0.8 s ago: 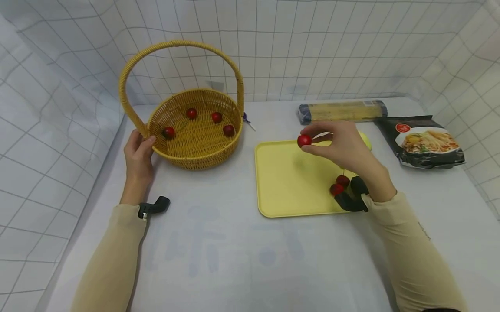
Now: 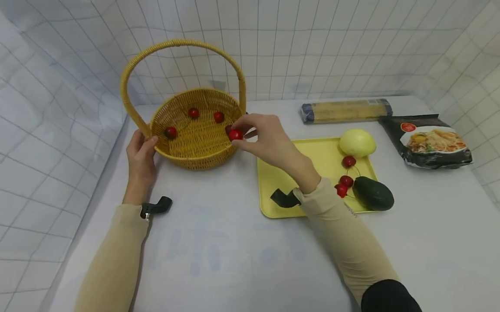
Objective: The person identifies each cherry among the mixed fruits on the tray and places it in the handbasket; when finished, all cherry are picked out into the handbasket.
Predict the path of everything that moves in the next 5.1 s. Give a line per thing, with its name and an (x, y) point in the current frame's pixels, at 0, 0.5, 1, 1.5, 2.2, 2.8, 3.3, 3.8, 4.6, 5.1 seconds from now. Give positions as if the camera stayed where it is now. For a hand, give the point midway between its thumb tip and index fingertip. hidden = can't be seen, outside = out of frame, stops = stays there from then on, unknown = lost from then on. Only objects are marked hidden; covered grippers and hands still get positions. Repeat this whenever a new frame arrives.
red cherry: (235, 135) (219, 144) (179, 124) stops
red cherry: (348, 161) (348, 161) (348, 161) (348, 161) (348, 161) (348, 161) (348, 161) (348, 162) (338, 159) (325, 156)
right hand: (226, 140) (209, 146) (214, 145) (214, 146) (239, 149) (273, 157) (316, 160) (336, 168) (333, 167) (320, 162)

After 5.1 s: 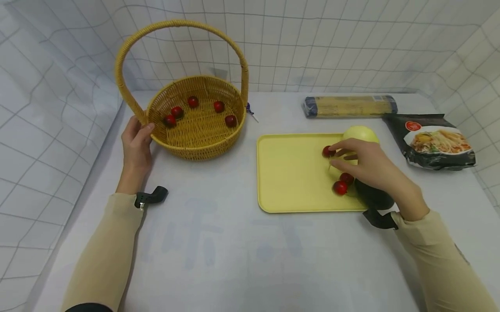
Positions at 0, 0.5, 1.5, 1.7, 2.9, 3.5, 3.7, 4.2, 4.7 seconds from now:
red cherry: (328, 152) (306, 162) (284, 174) (283, 174) (215, 133) (197, 119) stops
right hand: (322, 158) (300, 167) (274, 175) (273, 176) (205, 133) (207, 127) (210, 125) (213, 126) (213, 128)

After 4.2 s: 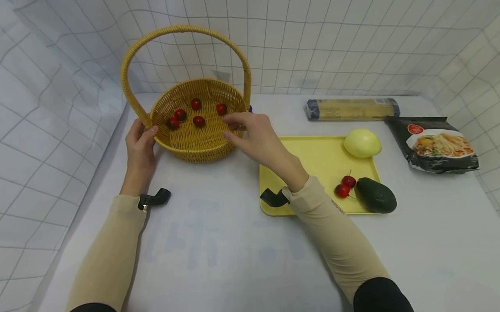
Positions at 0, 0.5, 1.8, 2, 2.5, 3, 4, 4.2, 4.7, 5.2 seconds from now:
red cherry: (348, 181) (348, 181) (348, 181) (349, 181) (347, 176) (342, 172) (306, 168) (299, 166) (267, 140) (222, 133)
right hand: (216, 129) (216, 131) (333, 167) (339, 172) (338, 177) (335, 173) (298, 169) (290, 167) (258, 145) (215, 134)

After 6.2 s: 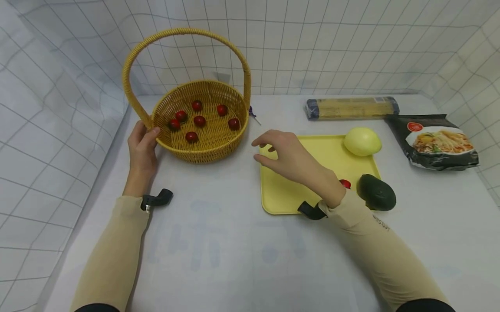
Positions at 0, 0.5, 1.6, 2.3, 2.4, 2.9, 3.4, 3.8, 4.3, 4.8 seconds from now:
red cherry: (345, 185) hidden (344, 186) (345, 184) (345, 184) (335, 172) (302, 158) (276, 148) (242, 132) (226, 136)
right hand: (246, 152) (286, 163) (331, 175) (332, 186) (332, 186) (323, 175) (292, 161) (264, 151) (230, 136) (213, 137)

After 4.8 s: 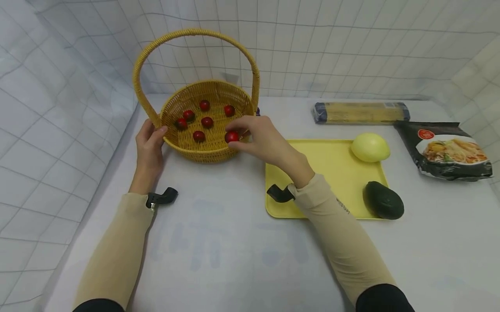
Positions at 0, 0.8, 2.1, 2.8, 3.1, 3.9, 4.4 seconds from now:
red cherry: (232, 137) (219, 123) stops
right hand: (220, 138) (223, 137) (276, 128) (350, 158) (370, 154) (377, 157) (375, 158)

